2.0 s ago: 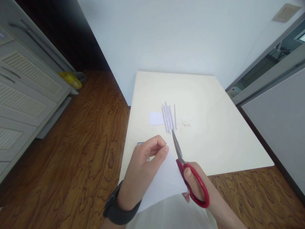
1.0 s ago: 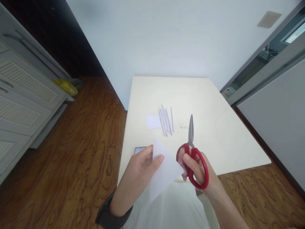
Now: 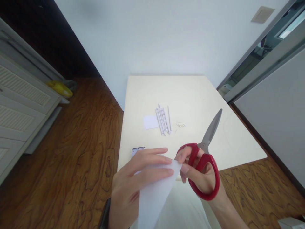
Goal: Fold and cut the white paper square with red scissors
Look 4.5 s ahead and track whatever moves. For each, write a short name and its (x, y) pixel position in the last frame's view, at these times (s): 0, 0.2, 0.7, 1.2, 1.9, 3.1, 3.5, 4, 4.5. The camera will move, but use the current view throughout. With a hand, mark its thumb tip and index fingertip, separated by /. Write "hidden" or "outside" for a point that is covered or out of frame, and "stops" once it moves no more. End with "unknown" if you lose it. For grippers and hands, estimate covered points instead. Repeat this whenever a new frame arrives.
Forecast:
white folded paper square: (155, 191) (158, 193) (168, 173) (151, 174) (140, 165) (144, 169) (144, 168) (144, 168) (156, 175)
red-handled scissors: (204, 153) (206, 150) (195, 151) (192, 154) (183, 164) (177, 174) (177, 173) (176, 173) (191, 151)
left hand: (164, 184)/(176, 177) (162, 181)/(176, 175) (147, 164)/(162, 148) (169, 170)/(166, 161) (152, 153)/(146, 148) (163, 153)/(158, 162) (162, 154)/(157, 160) (163, 154)/(159, 164) (169, 165)/(163, 174)
right hand: (178, 166)/(178, 164) (182, 164)/(182, 164) (184, 161)/(184, 165) (173, 162)/(176, 169) (185, 171)/(179, 179) (174, 181)/(161, 184) (173, 181)/(167, 193) (169, 178)/(171, 199) (171, 164)/(174, 165)

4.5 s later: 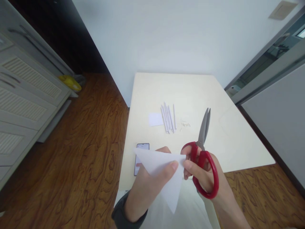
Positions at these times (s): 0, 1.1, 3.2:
white folded paper square: (164, 170) (168, 152) (161, 157)
left hand: (179, 163)/(171, 171) (179, 167)/(162, 136) (159, 152)/(157, 146)
right hand: (180, 162)/(183, 163) (182, 154)/(188, 164) (173, 150)/(174, 146)

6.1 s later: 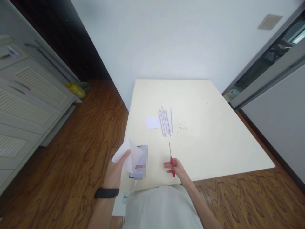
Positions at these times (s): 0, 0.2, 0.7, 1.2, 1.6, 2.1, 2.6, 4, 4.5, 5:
white folded paper square: (129, 154) (124, 159) (129, 159) (127, 156) (128, 154) (126, 157) (138, 157) hidden (149, 152) (150, 151)
red-handled scissors: (172, 162) (160, 163) (149, 160) (145, 155) (161, 152) (156, 156) (151, 159) (183, 141) (197, 140) (212, 138)
smartphone with power bank: (139, 162) (139, 162) (139, 162) (134, 155) (133, 155) (135, 156) (142, 157) (187, 147) (200, 146) (214, 145)
left hand: (129, 151)/(126, 148) (127, 155)/(127, 153) (133, 156)/(135, 155) (128, 153)/(129, 152) (129, 152)/(129, 152) (129, 155)/(129, 154) (137, 154)/(139, 154) unknown
right hand: (166, 163)/(165, 160) (156, 164)/(154, 161) (144, 160)/(142, 158) (140, 154)/(139, 152) (156, 153)/(155, 151) unknown

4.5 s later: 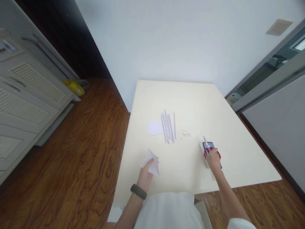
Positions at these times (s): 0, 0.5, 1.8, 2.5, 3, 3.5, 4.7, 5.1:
white folded paper square: (152, 162) (154, 162) (152, 151) (156, 154) (155, 155) (155, 157) (181, 147) (184, 145)
red-handled scissors: (202, 149) (218, 148) (172, 191) (170, 189) (171, 191) (172, 192) (208, 185) (211, 177)
smartphone with power bank: (205, 155) (220, 155) stops
left hand: (151, 158)/(154, 155) (155, 160)/(155, 156) (151, 150)/(146, 146) (153, 157)/(150, 158) (153, 157)/(148, 158) (153, 158)/(148, 160) (187, 160)/(182, 177) (192, 158)/(186, 174)

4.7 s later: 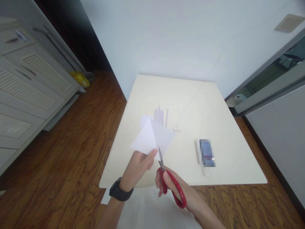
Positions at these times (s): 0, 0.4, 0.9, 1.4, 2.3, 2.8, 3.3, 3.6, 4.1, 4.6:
white folded paper square: (153, 139) (157, 137) (151, 137) (145, 139) (152, 138) (155, 132) (162, 130) (164, 131) (161, 133) (157, 134)
red-handled scissors: (165, 173) (173, 167) (168, 163) (164, 163) (173, 163) (171, 160) (170, 159) (171, 161) (170, 162) (169, 165)
left hand: (156, 150)/(148, 165) (162, 150)/(153, 163) (157, 149)/(149, 163) (153, 150)/(144, 165) (161, 149)/(150, 164) (160, 144)/(150, 160) (159, 141)/(157, 160) (161, 142)/(160, 160) (160, 144)/(159, 163) (157, 146)/(155, 164)
right hand: (165, 170)/(160, 184) (171, 164)/(168, 178) (165, 162)/(165, 176) (162, 162)/(163, 175) (171, 162)/(170, 176) (170, 158)/(167, 174) (169, 155)/(164, 171) (170, 157)/(165, 174) (169, 159)/(165, 176) (167, 163)/(164, 179)

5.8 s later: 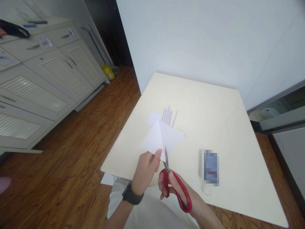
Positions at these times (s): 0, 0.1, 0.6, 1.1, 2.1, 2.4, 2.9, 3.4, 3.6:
white folded paper square: (162, 139) (162, 139) (168, 138) (168, 138) (168, 136) (164, 136) (159, 140) (154, 140) (154, 141)
red-handled scissors: (170, 174) (170, 175) (176, 174) (178, 173) (175, 170) (171, 173) (165, 181) (156, 185) (157, 187)
left hand: (161, 150)/(155, 170) (162, 150)/(156, 170) (168, 150)/(162, 171) (169, 149)/(163, 169) (167, 147)/(161, 168) (163, 148)/(156, 170) (159, 154)/(150, 176) (152, 154)/(143, 177) (153, 155)/(143, 178)
right hand: (169, 171)/(161, 187) (170, 172)/(162, 188) (177, 171)/(168, 189) (178, 170)/(169, 186) (175, 167)/(167, 182) (171, 170)/(163, 185) (165, 179)/(154, 192) (157, 183)/(145, 196) (157, 185)/(146, 199)

